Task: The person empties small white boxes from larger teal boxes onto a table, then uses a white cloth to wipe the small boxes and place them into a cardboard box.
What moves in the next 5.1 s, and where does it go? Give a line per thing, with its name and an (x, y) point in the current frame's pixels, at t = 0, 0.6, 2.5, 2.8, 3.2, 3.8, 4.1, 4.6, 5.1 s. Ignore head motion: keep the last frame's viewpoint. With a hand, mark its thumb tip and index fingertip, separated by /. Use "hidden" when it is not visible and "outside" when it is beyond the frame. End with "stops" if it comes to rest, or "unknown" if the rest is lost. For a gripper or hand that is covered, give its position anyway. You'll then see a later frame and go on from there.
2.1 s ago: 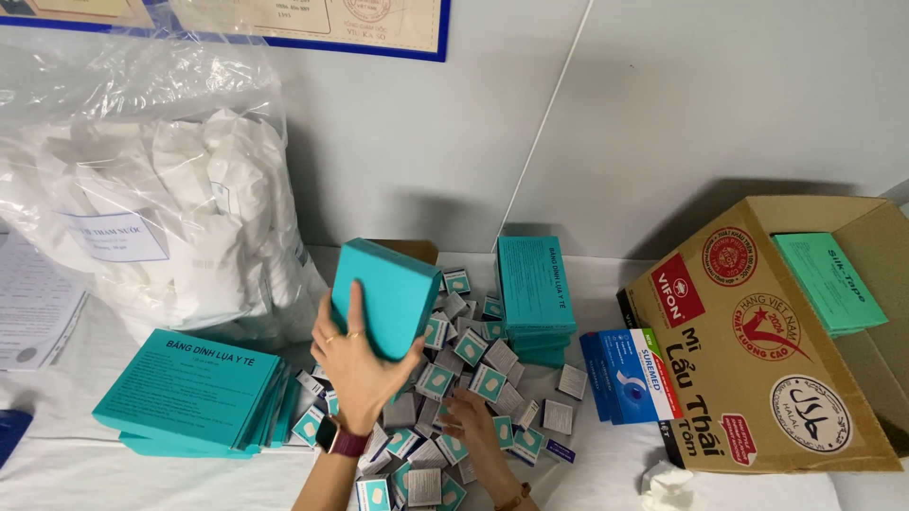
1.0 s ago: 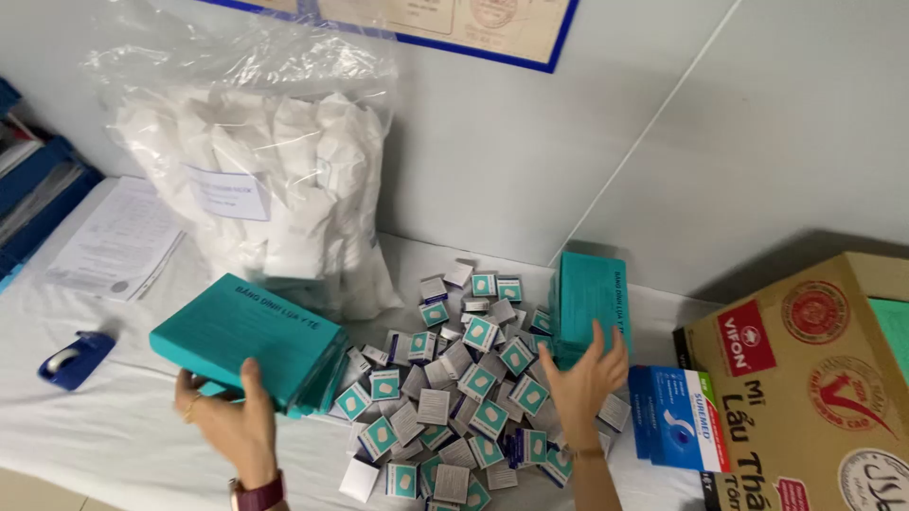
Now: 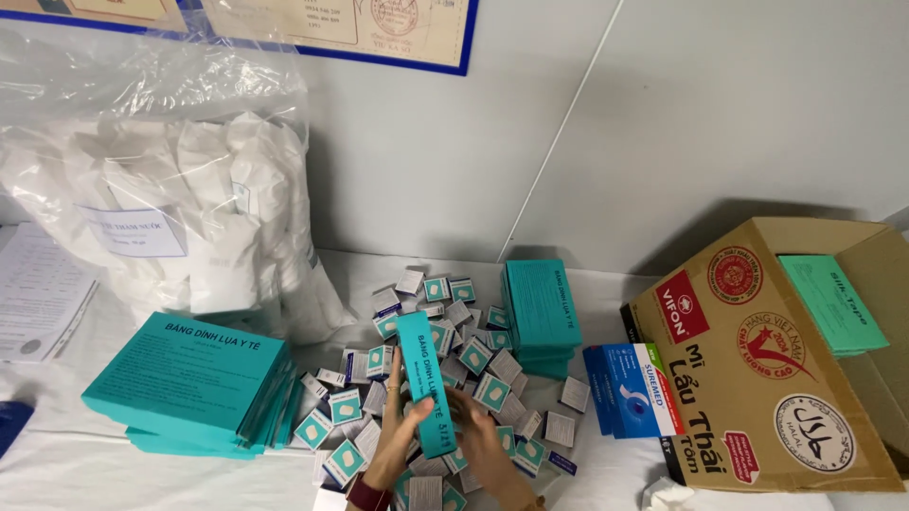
large teal box: (425, 383) (438, 381) outside outside (171, 499) stops
large teal box: (540, 304) (540, 304) (540, 304) (538, 289) (529, 328) (410, 436) (443, 391) (422, 304) (422, 274)
left hand: (429, 401)/(396, 353) (405, 387)/(391, 357) outside unknown
right hand: (469, 410)/(447, 383) (475, 409)/(464, 396) (501, 345)/(542, 314) (511, 323)/(566, 291) (538, 376)/(552, 334) (431, 446)/(430, 411) (460, 407)/(454, 382) (499, 360)/(481, 343) (497, 363)/(486, 354)

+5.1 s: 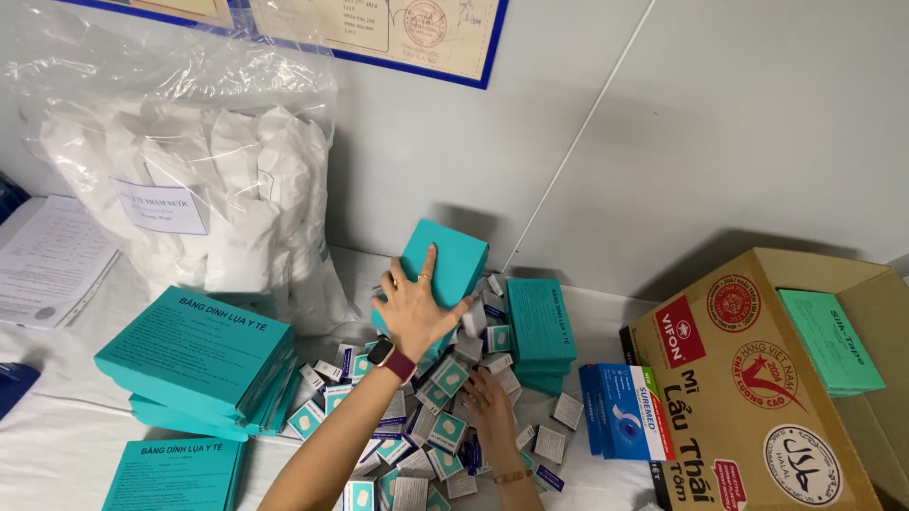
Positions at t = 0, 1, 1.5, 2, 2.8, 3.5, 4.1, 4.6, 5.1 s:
large teal box: (430, 281) outside (147, 487) (164, 470) stops
large teal box: (540, 321) (540, 321) (526, 313) (530, 318) (437, 424) (408, 308) (445, 321) (380, 451) outside
left hand: (468, 305)/(429, 250) outside outside unknown
right hand: (494, 378)/(483, 369) outside/(390, 478) (517, 341)/(542, 324) (530, 353)/(558, 336) (458, 423)/(453, 402) (482, 393)/(475, 382) (490, 394)/(473, 380) (400, 476)/(407, 415) (521, 359)/(561, 335)

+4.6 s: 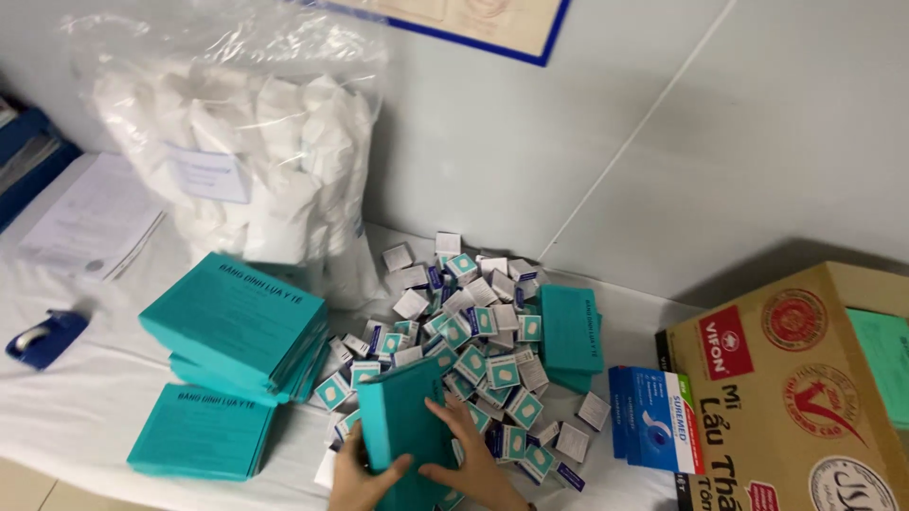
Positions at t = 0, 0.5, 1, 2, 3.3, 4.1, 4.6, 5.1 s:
large teal box: (408, 430) (177, 478) (180, 437) (180, 437) (180, 437) hidden hidden hidden
large teal box: (571, 329) (565, 324) (574, 330) (463, 374) (453, 361) (117, 485) (218, 432) (218, 432)
large teal box: hidden hidden hidden (565, 342) (565, 342) (569, 352) (566, 354) (586, 346)
left hand: (400, 464)/(377, 421) (153, 505)/(169, 498) (200, 480)/(187, 495) (448, 379)/(437, 339) (403, 392)/(411, 367) (124, 486)/(121, 497) unknown
right hand: (425, 456)/(435, 397) (549, 350)/(593, 330) (561, 353)/(610, 344) (474, 399)/(473, 371) (484, 411)/(481, 388) (580, 362)/(597, 367) (563, 366)/(587, 369) (591, 354)/(614, 361)

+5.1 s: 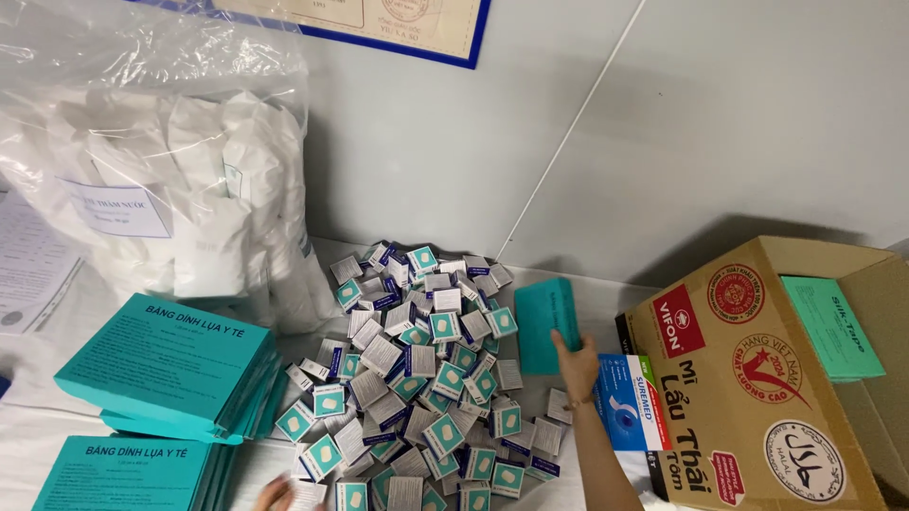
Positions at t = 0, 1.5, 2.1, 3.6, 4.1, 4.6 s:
large teal box: (547, 326) (430, 329) (458, 284) (133, 456) stops
left hand: (338, 494)/(312, 476) (461, 332)/(419, 287) (496, 306)/(457, 241) outside unknown
right hand: (552, 334)/(575, 337) (494, 380)/(492, 363) (457, 405)/(500, 361) (391, 480)/(385, 450) (460, 457)/(452, 445) (501, 445)/(492, 432)

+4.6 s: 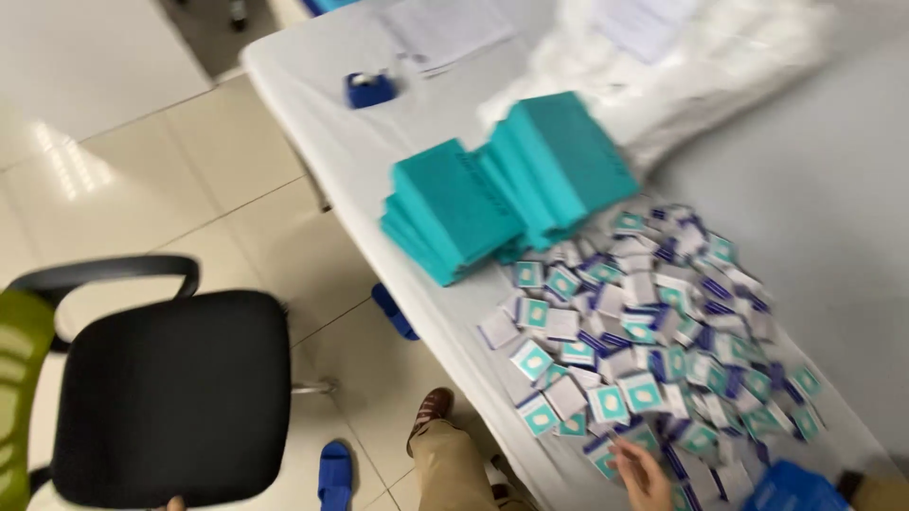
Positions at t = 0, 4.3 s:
left hand: (223, 497)/(200, 477) (449, 319)/(455, 306)
right hand: (621, 454)/(619, 437) outside

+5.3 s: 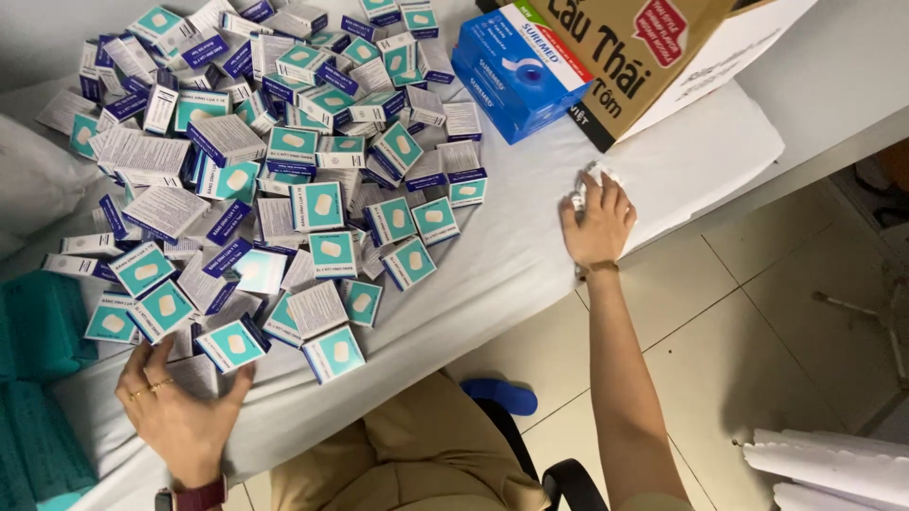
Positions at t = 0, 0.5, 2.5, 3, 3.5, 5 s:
large teal box: hidden hidden outside outside hidden (350, 350)
crumpled white cloth: (592, 186) (590, 185) (283, 402) hidden hidden (264, 404)
pile of small white boxes: (270, 177) (270, 177) (270, 177) (272, 206) (269, 172) (229, 181)
left hand: (248, 363)/(171, 343) (242, 361)/(171, 345) outside outside unknown
right hand: (565, 202)/(584, 174) (563, 199)/(583, 171) (255, 456)/(253, 412) (149, 466)/(99, 448) (251, 290)/(216, 280) (284, 407)/(252, 395)

